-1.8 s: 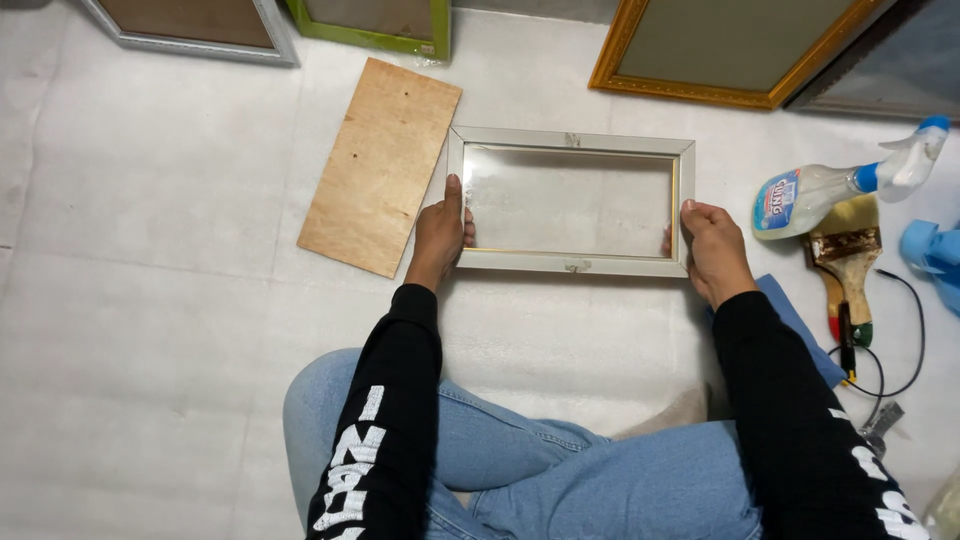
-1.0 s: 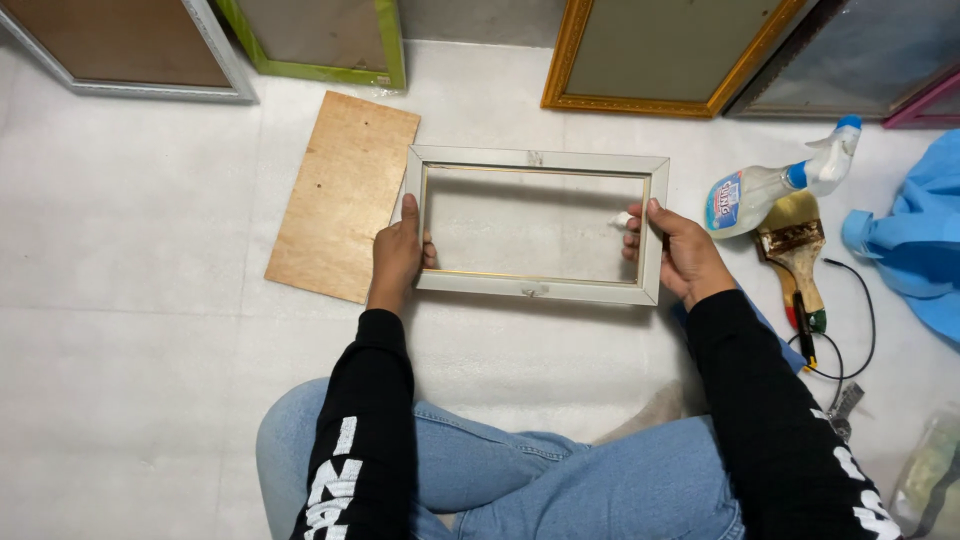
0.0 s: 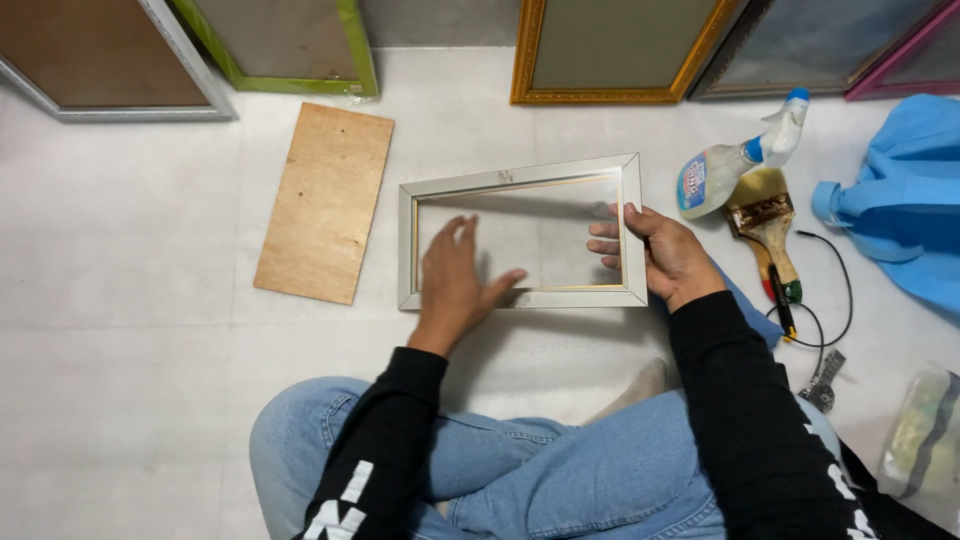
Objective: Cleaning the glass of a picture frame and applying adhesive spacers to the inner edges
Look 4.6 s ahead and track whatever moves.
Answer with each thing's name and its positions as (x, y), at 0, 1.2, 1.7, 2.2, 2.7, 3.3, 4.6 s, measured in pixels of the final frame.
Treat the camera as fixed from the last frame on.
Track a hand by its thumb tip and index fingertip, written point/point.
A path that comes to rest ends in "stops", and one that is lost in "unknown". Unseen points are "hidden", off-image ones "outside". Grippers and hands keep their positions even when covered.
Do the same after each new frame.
light gray picture frame: (521, 235) (478, 252) (478, 251) (487, 247) (516, 314) stops
clear glass pane: (521, 235) (473, 250) (480, 251) (488, 245) (515, 263) stops
left hand: (524, 272)/(474, 216) (574, 287)/(570, 250) (544, 291)/(503, 235) (388, 267)/(374, 272) (412, 284)/(398, 287) (415, 286)/(397, 289) (414, 288)/(402, 281)
right hand: (631, 204)/(620, 209) (584, 214)/(577, 215) (586, 224)/(598, 213) (572, 226)/(588, 216) (600, 235)/(614, 238) (606, 232)/(613, 234) (603, 229)/(608, 233)

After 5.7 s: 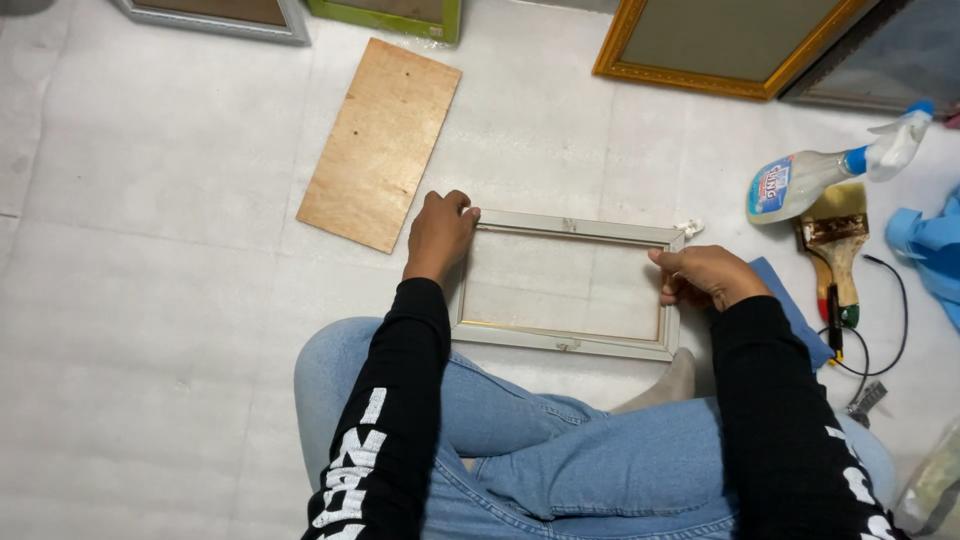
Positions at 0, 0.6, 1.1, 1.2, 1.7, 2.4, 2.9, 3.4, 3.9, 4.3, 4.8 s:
clear glass pane: (569, 280) (567, 284) (567, 286) (568, 285) (568, 286) (568, 287) (566, 280) (569, 288) (577, 284) (579, 278) (593, 272)
left hand: (476, 210)/(464, 207) (477, 227)/(461, 224) (477, 229)/(461, 227) (477, 230)/(461, 227) (477, 228)/(462, 227) (477, 230)/(463, 229) (463, 273)/(440, 263) (465, 278)/(443, 270) (462, 279)/(444, 279) (465, 277)/(443, 268) (464, 266)/(451, 263)
right hand: (657, 255)/(667, 281) (650, 247)/(665, 260) (651, 241)/(662, 253) (651, 241)/(661, 253) (653, 237)/(664, 248) (654, 233)/(664, 244) (665, 273)/(665, 272) (669, 278)/(671, 280) (687, 269)/(682, 271) (695, 262)/(692, 264) (722, 253)/(721, 253)

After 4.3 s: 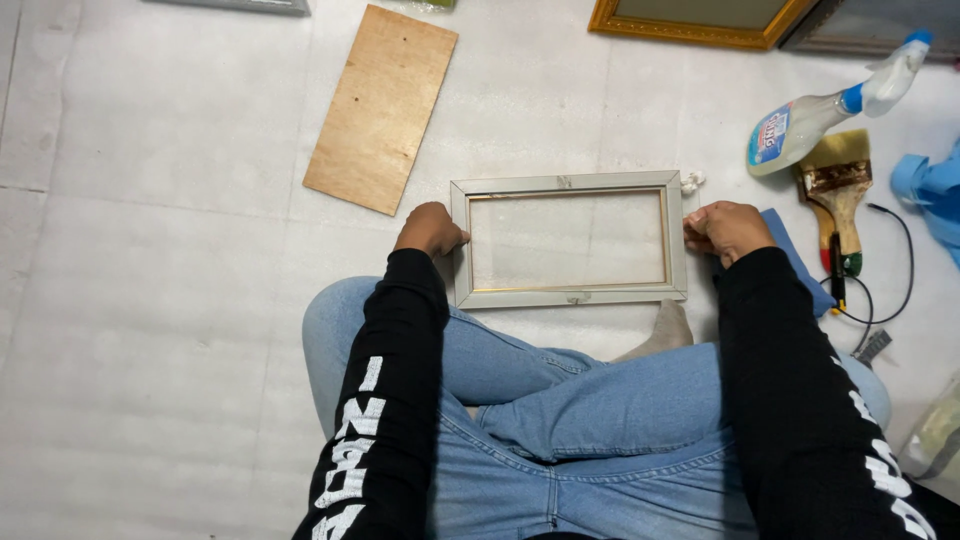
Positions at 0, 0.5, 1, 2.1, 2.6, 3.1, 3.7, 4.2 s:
clear glass pane: (579, 237) (591, 228) (659, 214) (563, 186) (557, 199) (559, 202) (555, 207) (554, 210)
left hand: (466, 238)/(445, 232) (464, 227)/(451, 225) (452, 203)/(428, 192) (458, 168)/(451, 168) (461, 189)/(452, 187) (459, 190)/(455, 194) (457, 200)/(450, 201) (452, 194)/(449, 201)
right hand: (696, 217)/(694, 219) (722, 205)/(721, 205) (783, 201)/(777, 188) (668, 186)/(668, 184) (667, 192)/(662, 191) (657, 196)/(657, 205) (655, 205)/(654, 205) (665, 209)/(653, 203)

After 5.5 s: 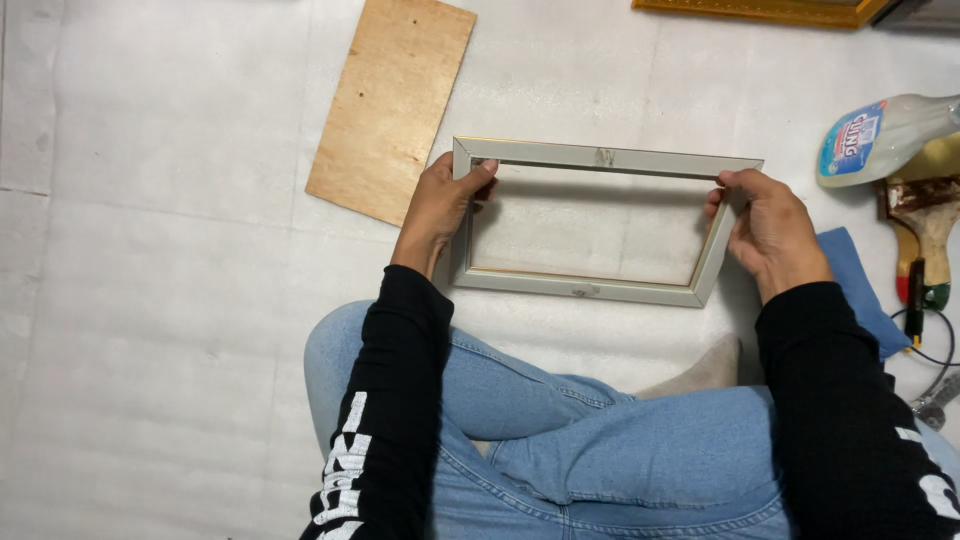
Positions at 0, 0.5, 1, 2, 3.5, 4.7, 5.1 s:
light gray picture frame: (594, 224) (598, 223) (593, 223) (597, 215) (633, 199) (655, 131) (657, 128)
clear glass pane: (594, 224) (598, 223) (593, 223) (595, 213) (632, 196) (654, 129) (656, 126)
left hand: (496, 165)/(487, 172) (500, 172)/(493, 175) (496, 170)/(488, 172) (490, 165)/(478, 172) (561, 213)/(539, 234) (578, 218)/(573, 208) (573, 225)/(572, 219)
right hand: (731, 175)/(724, 176) (737, 181)/(735, 179) (716, 196)/(718, 183) (712, 179)/(721, 167) (728, 137)/(848, 145) (687, 164)/(714, 144) (685, 165)/(714, 141)

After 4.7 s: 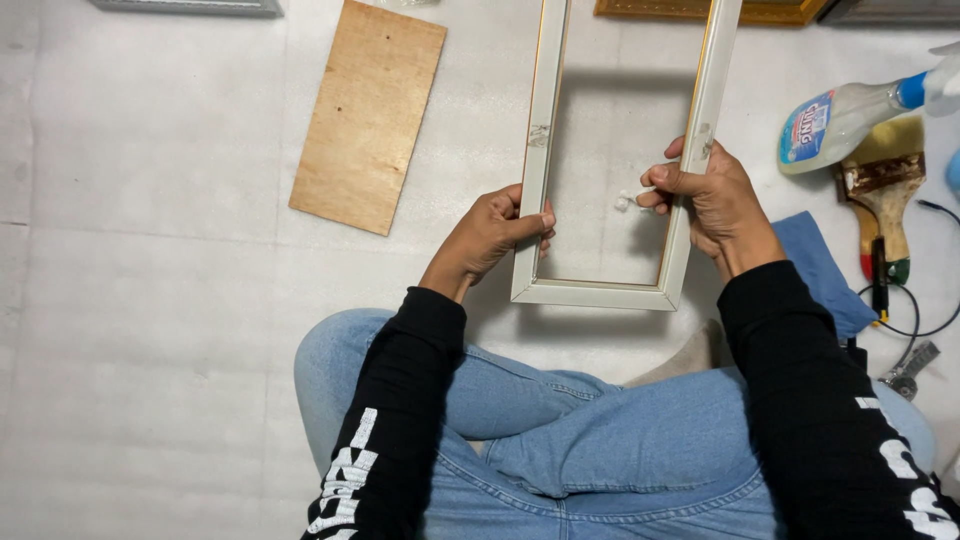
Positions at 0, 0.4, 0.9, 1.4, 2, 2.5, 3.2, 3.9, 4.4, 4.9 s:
light gray picture frame: (618, 138) (619, 135) (603, 151) (584, 179) (574, 229) (578, 236) (604, 256) (597, 258) (617, 228) (593, 163)
clear glass pane: (618, 138) (619, 135) (603, 151) (584, 179) (574, 229) (578, 236) (604, 256) (597, 258) (617, 228) (593, 163)
left hand: (553, 223)/(548, 214) (548, 230)/(547, 225) (542, 201)/(539, 202) (520, 176)/(519, 180) (504, 155)/(512, 162) (498, 156)/(504, 158) (526, 187)/(529, 174) (521, 184)/(522, 185) (552, 222)/(533, 220) (524, 182)/(522, 177)
right hand: (651, 170)/(674, 151) (649, 170)/(674, 148) (638, 178)/(662, 154) (623, 200)/(644, 173) (618, 194)/(627, 180) (607, 160)/(629, 154) (642, 158)/(658, 157) (629, 156)/(648, 158) (678, 125)/(690, 125) (649, 182)/(686, 95)

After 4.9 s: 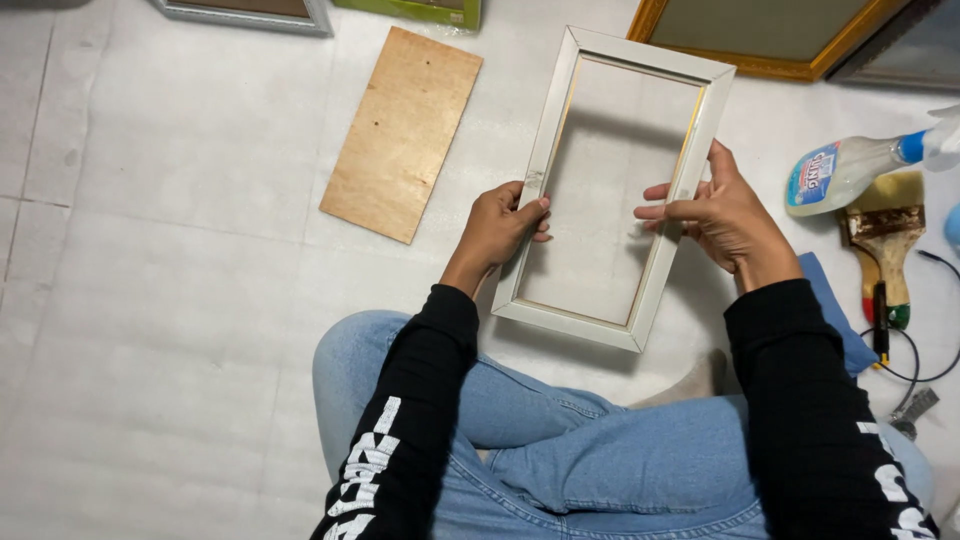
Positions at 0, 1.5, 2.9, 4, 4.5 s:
light gray picture frame: (609, 189) (551, 207) (583, 220) stops
clear glass pane: (609, 189) (551, 207) (583, 220) stops
small crumpled white wad: (646, 229) hidden (751, 194) hidden hidden
left hand: (544, 202)/(543, 198) (504, 150)/(489, 192) (585, 292)/(584, 286) stops
right hand: (659, 210)/(695, 136) (680, 234)/(688, 232) (774, 193)/(744, 182) (612, 292)/(631, 290) (614, 291)/(633, 296)

